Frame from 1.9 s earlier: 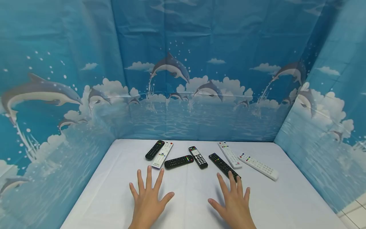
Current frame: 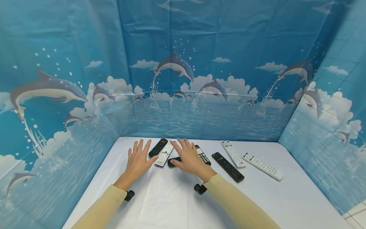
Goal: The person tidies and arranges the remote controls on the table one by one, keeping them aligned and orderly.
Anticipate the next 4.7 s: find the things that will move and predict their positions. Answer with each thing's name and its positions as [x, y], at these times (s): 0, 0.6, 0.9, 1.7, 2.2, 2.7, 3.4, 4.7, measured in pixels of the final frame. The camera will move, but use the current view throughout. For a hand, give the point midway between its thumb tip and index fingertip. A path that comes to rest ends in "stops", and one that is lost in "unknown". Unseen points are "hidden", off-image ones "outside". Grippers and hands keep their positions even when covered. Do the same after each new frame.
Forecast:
black rounded remote control: [158, 148] [159, 147] [158, 148] [158, 148] [157, 149] [154, 150] [154, 151] [149, 162]
left hand: [160, 148] [160, 146] [156, 143] [153, 142] [156, 145] [155, 151] [154, 153] [150, 165]
right hand: [177, 151] [169, 148] [168, 144] [169, 141] [167, 145] [164, 152] [162, 154] [158, 167]

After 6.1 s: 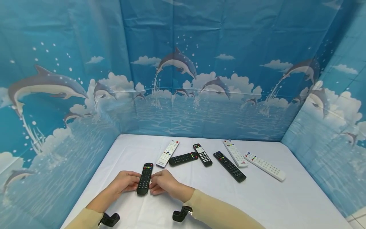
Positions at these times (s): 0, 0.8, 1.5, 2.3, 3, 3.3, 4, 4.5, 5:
left hand: [146, 178] [143, 176] [143, 173] [163, 150] [166, 155] stops
right hand: [157, 181] [155, 182] [158, 178] [174, 165] [174, 161] [174, 160] stops

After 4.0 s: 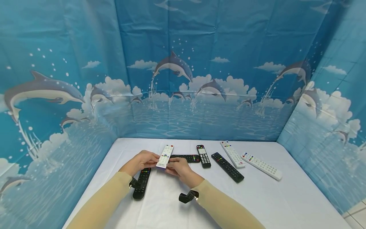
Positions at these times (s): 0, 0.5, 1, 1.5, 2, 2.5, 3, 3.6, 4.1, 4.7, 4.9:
white remote control with a red button: [165, 156] [164, 156] [164, 154] [162, 158] [159, 169] [157, 175] [156, 176] [155, 181] [154, 181] stops
left hand: [165, 159] [165, 160] [165, 159] [162, 163] [159, 175] [157, 178] [156, 179] [155, 183] [154, 183] [156, 178] [158, 175]
right hand: [173, 163] [173, 162] [174, 160] [172, 164] [170, 175] [168, 181] [167, 182] [166, 185] [166, 186] [169, 187] [170, 184]

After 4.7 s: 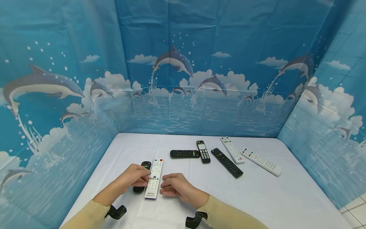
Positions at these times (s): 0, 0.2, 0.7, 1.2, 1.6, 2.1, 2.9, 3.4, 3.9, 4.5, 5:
short black remote control: [185, 154] [185, 154] [185, 154] [185, 154] [185, 154] [185, 153] [183, 154] [183, 155] [181, 155] [172, 161] [169, 169]
left hand: [156, 174] [158, 170] [171, 158] [180, 149] [180, 145] [183, 147] [183, 155] [184, 157] [182, 158] [174, 165] [170, 172]
right hand: [168, 182] [169, 179] [177, 167] [185, 160] [191, 159] [194, 159] [191, 160] [193, 159] [191, 159] [185, 164] [181, 172]

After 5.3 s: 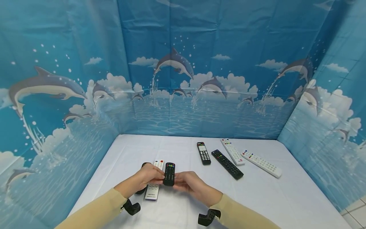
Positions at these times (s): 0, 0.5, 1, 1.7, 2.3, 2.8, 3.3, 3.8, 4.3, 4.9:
left hand: [170, 176] [169, 177] [168, 177] [170, 175] [171, 175] [180, 163] [195, 149] [200, 147] [201, 151] [205, 155]
right hand: [180, 177] [180, 179] [180, 181] [179, 185] [180, 184] [188, 170] [204, 152] [215, 147] [216, 151] [215, 155]

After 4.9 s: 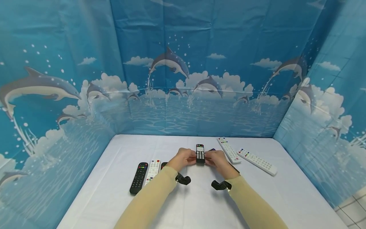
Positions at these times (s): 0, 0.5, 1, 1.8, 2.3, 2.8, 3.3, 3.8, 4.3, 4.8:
black remote control with white buttons: [200, 154] [199, 154] [197, 153] [187, 162] [180, 172] [178, 174] [178, 175] [179, 178] stops
left hand: [202, 154] [202, 155] [199, 154] [188, 164] [182, 175] [180, 177] [177, 176] [178, 174] [181, 175] [181, 174]
right hand: [211, 154] [210, 155] [207, 155] [197, 163] [191, 173] [190, 175] [190, 176] [191, 176] [188, 175] [187, 174]

